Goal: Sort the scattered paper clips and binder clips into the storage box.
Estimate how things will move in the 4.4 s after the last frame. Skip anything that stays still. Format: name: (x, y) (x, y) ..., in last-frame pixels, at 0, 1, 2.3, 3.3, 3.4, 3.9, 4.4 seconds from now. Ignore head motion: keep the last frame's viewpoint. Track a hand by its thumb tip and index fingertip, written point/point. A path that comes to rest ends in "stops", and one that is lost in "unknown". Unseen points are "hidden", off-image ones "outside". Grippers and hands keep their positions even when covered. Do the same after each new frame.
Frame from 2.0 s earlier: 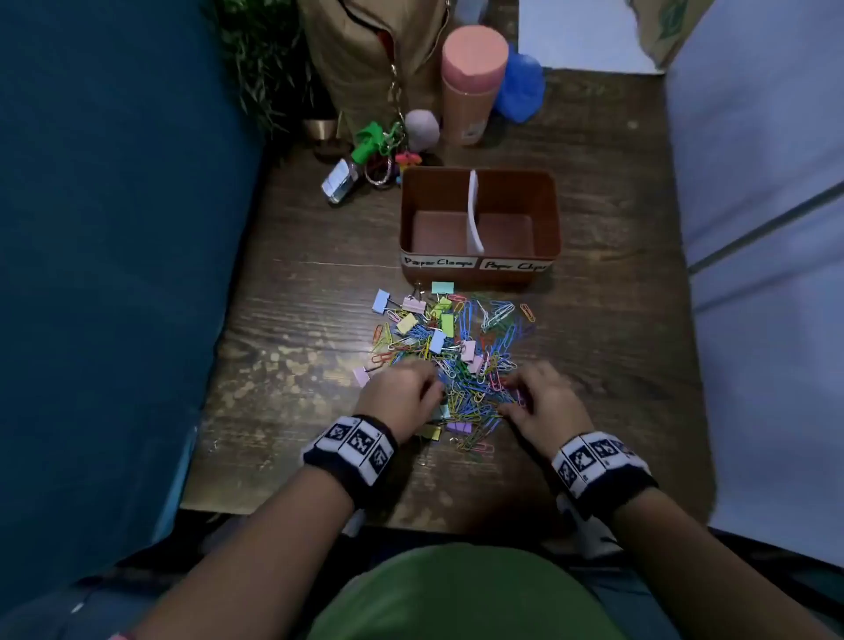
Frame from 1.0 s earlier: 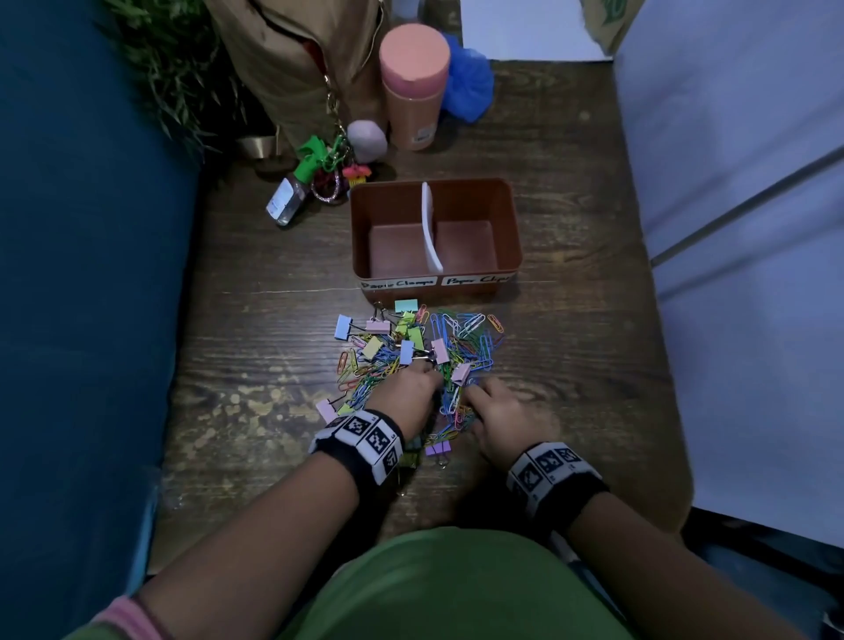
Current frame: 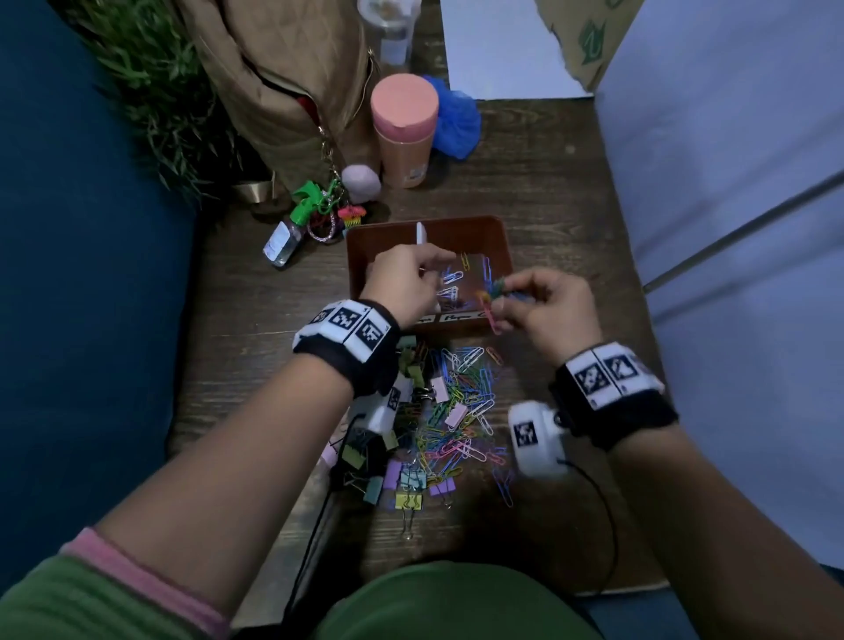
pink binder clip: (439, 389) (433, 370) (304, 364) stops
pink binder clip: (456, 414) (456, 414) (456, 414) (456, 414) (443, 409) (439, 410) hidden
left hand: (432, 272)/(454, 258) (428, 377)/(436, 363) (418, 395)/(422, 397) (406, 400)/(412, 397) (445, 416)/(444, 398) (439, 414)/(443, 398) (305, 383)/(311, 374)
right hand: (494, 312)/(500, 296) (481, 401)/(438, 364) (505, 357)/(495, 363) (484, 280)/(474, 259) (505, 310)/(493, 292) (460, 432)/(446, 379) (475, 397)/(459, 383)

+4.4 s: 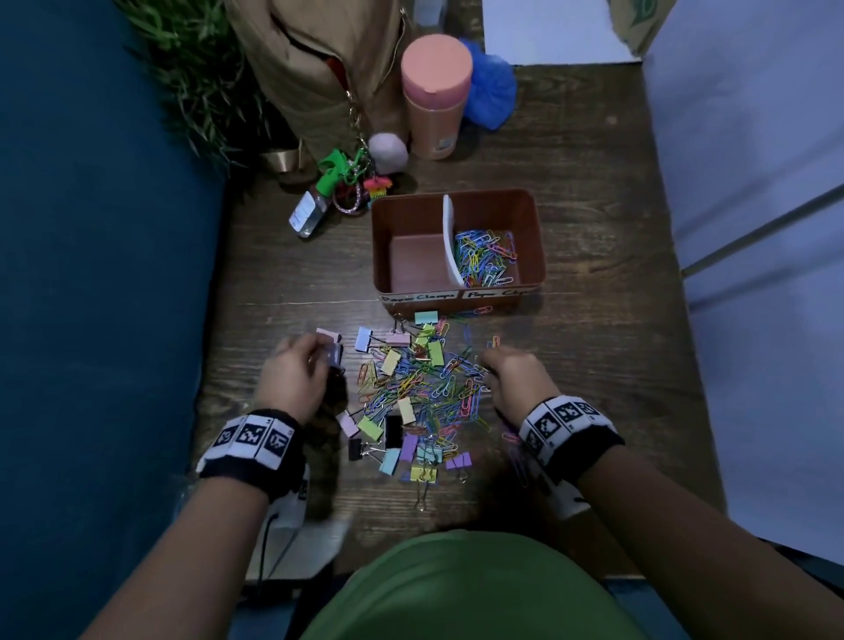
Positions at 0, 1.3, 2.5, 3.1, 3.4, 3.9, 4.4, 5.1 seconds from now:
bunch of blue paper clips: hidden hidden hidden (477, 381) (509, 318) hidden hidden hidden
left hand: (327, 354)/(332, 345) (429, 394)/(429, 368) (435, 379)/(448, 367) (482, 288)/(487, 275) (495, 242)/(494, 205) (435, 366)/(439, 359) (451, 447)/(434, 394) (436, 433)/(439, 420)
right hand: (494, 376)/(479, 361) (492, 362)/(483, 346) (487, 401)/(470, 366) (498, 397)/(486, 389) (517, 346)/(518, 337) (503, 276)/(498, 250) (507, 479)/(516, 414) (464, 518)/(467, 473)

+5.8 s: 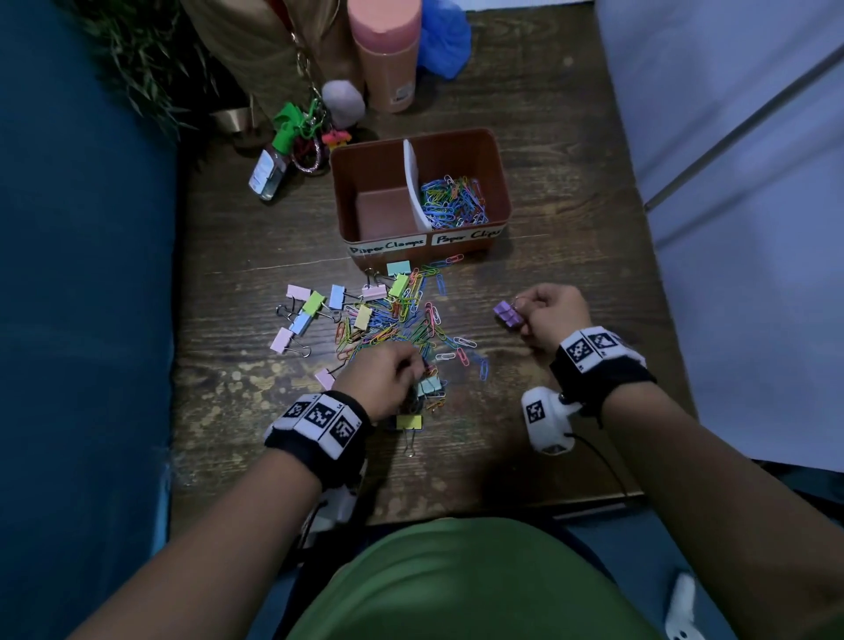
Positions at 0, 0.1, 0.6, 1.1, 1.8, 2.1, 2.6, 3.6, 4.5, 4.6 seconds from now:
purple binder clip: (508, 314) (511, 312) (515, 297) stops
teal binder clip: (429, 385) (423, 369) (323, 333) (345, 331) stops
left hand: (412, 369)/(419, 376) (407, 352)/(411, 359) (310, 325)/(314, 332) (383, 384)/(380, 372) (394, 405)/(404, 393) (388, 389)/(393, 375) (437, 390)/(431, 327) (428, 343)/(432, 339) (430, 177)/(423, 179) (420, 205)/(414, 215)
right hand: (520, 304)/(514, 309) (522, 299)/(515, 305) (519, 313)/(515, 281) (416, 399)/(404, 343) (450, 359)/(437, 345) (486, 363)/(458, 318) (470, 361)/(454, 329) (480, 349)/(473, 342) (493, 203)/(493, 197) (475, 171)/(475, 165)

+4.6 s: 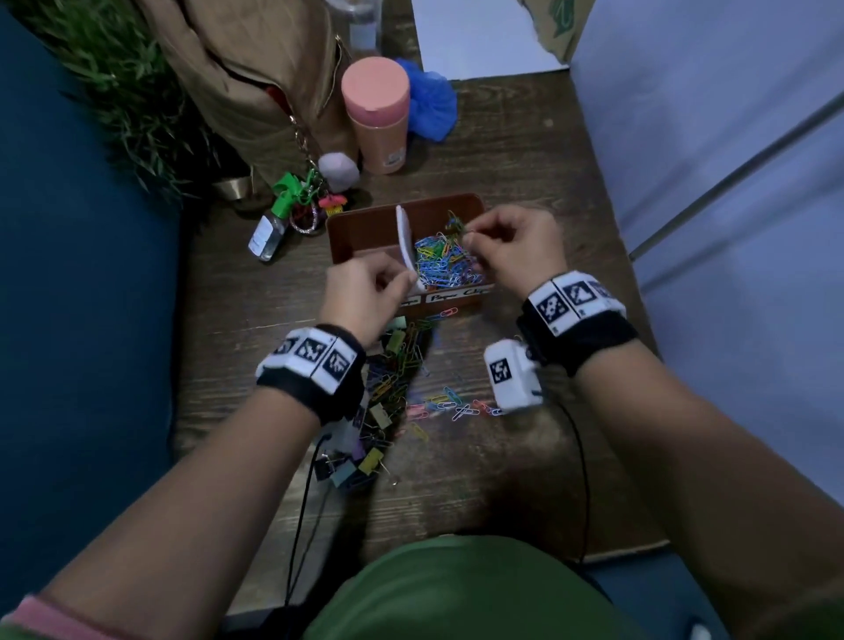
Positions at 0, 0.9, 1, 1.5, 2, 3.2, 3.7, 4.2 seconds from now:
left hand: (414, 272)/(408, 280) (383, 434)/(393, 424) (387, 435)/(396, 421) (415, 423)/(418, 400) (426, 416)/(430, 393) (435, 401)/(443, 380) (409, 405)/(411, 391) (448, 274)/(440, 270)
right hand: (466, 240)/(464, 236) (469, 457)/(493, 403) (476, 438)/(494, 398) (473, 405)/(467, 396) (448, 432)/(445, 370) (492, 365)/(487, 364) (469, 328)/(468, 311) (461, 406)/(455, 399)

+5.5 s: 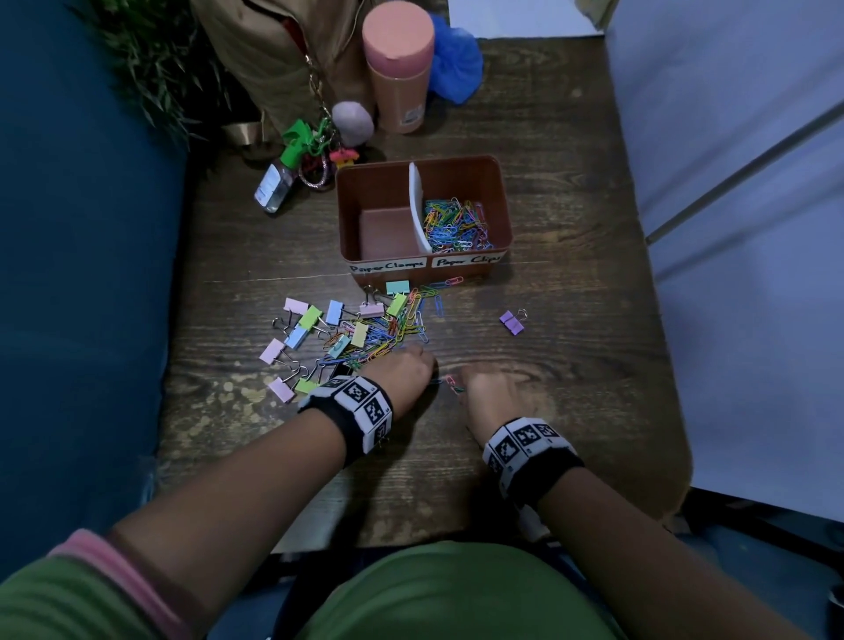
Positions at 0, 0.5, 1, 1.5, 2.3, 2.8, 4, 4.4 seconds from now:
left hand: (414, 372)/(424, 359) (432, 384)/(438, 369) (445, 383)/(446, 375) (423, 373)/(426, 366) (427, 386)/(434, 378) (436, 369)/(436, 364) (382, 376)/(383, 365) (391, 351)/(396, 336)
right hand: (466, 390)/(455, 380) (489, 386)/(486, 377) (485, 371)/(469, 365) (492, 372)/(472, 356) (471, 209)/(477, 199) (517, 333)/(518, 328) (413, 358)/(403, 337) (450, 362)/(436, 354)

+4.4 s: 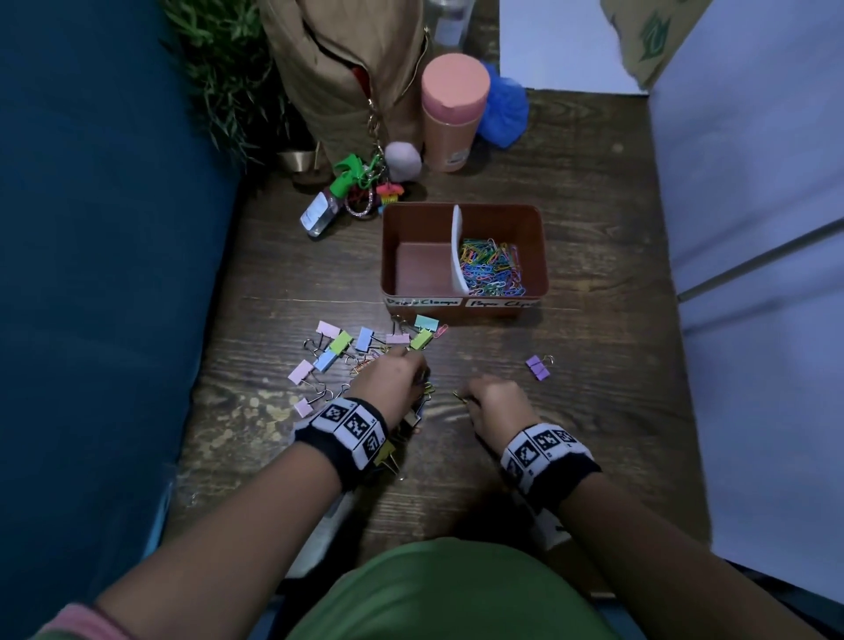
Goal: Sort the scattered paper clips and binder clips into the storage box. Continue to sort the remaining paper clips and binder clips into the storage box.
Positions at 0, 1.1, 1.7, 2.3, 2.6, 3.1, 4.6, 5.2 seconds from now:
teal binder clip: (426, 322) (426, 322) (426, 322) (426, 322) (431, 326) (440, 333) (529, 373) (529, 373)
lime green binder clip: (421, 339) (421, 339) (436, 356) (525, 402) hidden hidden (532, 391) (532, 391)
bunch of yellow paper clips: hidden hidden (426, 379) (434, 330) (503, 219) hidden hidden hidden
left hand: (417, 384)/(423, 369) (433, 382)/(443, 370) (420, 378)/(421, 374) (432, 326)/(433, 325) (500, 219)/(506, 214) (402, 311)/(398, 320) (345, 339)/(339, 333) (392, 406)/(403, 373)
right hand: (473, 401)/(460, 391) (470, 351)/(464, 347) (439, 367)/(432, 350) (516, 413)/(521, 398) (494, 401)/(496, 403) (453, 357)/(427, 337) (415, 368)/(381, 333) (431, 381)/(407, 367)

